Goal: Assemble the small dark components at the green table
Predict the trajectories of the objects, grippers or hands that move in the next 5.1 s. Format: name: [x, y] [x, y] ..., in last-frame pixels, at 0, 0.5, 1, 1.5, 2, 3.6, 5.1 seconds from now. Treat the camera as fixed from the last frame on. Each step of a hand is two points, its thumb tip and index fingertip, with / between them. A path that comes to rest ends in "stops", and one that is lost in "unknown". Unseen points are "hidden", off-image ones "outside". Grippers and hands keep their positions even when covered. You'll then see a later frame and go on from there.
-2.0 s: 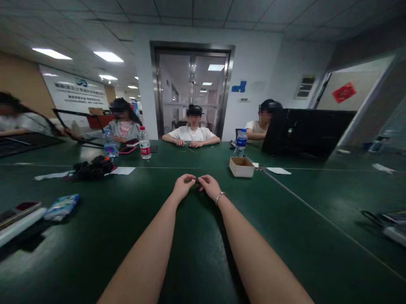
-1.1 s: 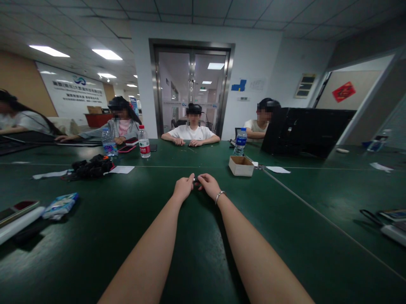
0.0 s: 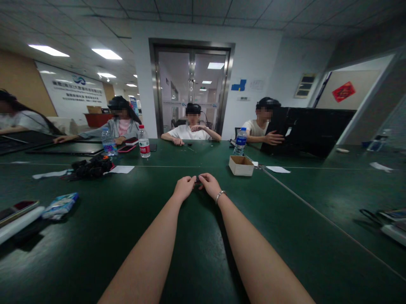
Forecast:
right hand: [199, 177]/[199, 178] [199, 177]/[200, 177] [200, 177]/[200, 176] [199, 177]/[199, 177] [200, 177]/[200, 176] [198, 186]/[197, 187] [300, 207]/[301, 216]

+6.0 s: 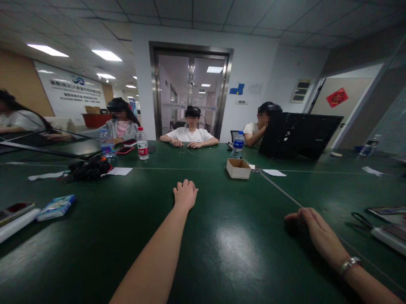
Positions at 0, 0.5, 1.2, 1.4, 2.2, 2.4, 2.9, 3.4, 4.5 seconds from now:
black cone-shaped part with metal tip: hidden hidden [191, 188] [190, 186] [185, 181] [186, 182] stops
left hand: [198, 189]/[195, 189] [199, 190]/[196, 190] [199, 188]/[196, 189] [198, 184]/[196, 188] [173, 173]/[183, 178] [172, 173]/[181, 177] [183, 174]/[185, 178] [187, 178]/[187, 178] [187, 176]/[186, 180]

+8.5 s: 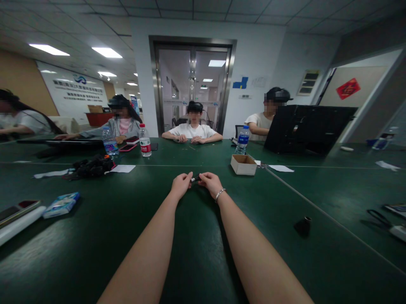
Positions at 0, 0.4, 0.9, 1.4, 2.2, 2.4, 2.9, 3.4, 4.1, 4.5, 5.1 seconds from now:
left hand: [193, 174]/[192, 181] [195, 175]/[193, 182] [195, 175]/[194, 182] [195, 175]/[194, 183] [193, 173]/[192, 186] [193, 172]/[193, 186] [191, 172]/[192, 186] [190, 172]/[192, 186] [190, 172]/[192, 187] [188, 167]/[190, 167] unknown

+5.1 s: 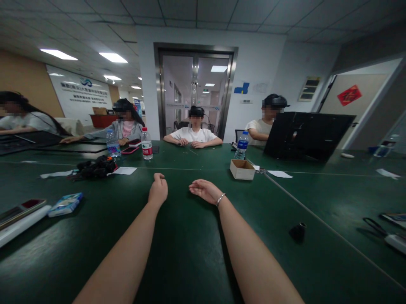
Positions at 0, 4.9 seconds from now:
black cone-shaped part with metal tip: [298, 232] [198, 186]
right hand: [194, 181]/[194, 183] [193, 191]/[197, 182]

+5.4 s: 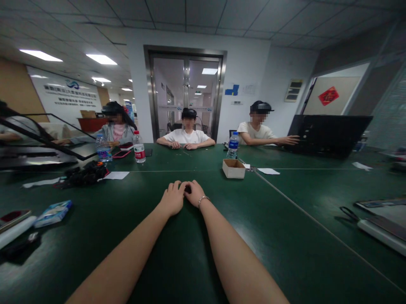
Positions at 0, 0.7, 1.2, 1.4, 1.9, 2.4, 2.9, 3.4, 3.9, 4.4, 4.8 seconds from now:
left hand: [181, 195]/[187, 185] [184, 189]/[186, 188] [184, 185]/[186, 185] [183, 184]/[183, 183] [183, 183]/[181, 181] [184, 181]/[182, 182] [184, 181]/[182, 182] [186, 182]/[184, 176] [183, 180]/[182, 185] [185, 181]/[182, 179] [184, 181]/[184, 181]
right hand: [186, 192]/[184, 186] [188, 191]/[188, 185] [186, 187]/[187, 183] [187, 187]/[188, 182] [185, 189]/[187, 183] [185, 187]/[186, 182] [185, 185]/[187, 183] [190, 176]/[190, 185] [187, 183]/[188, 183] stops

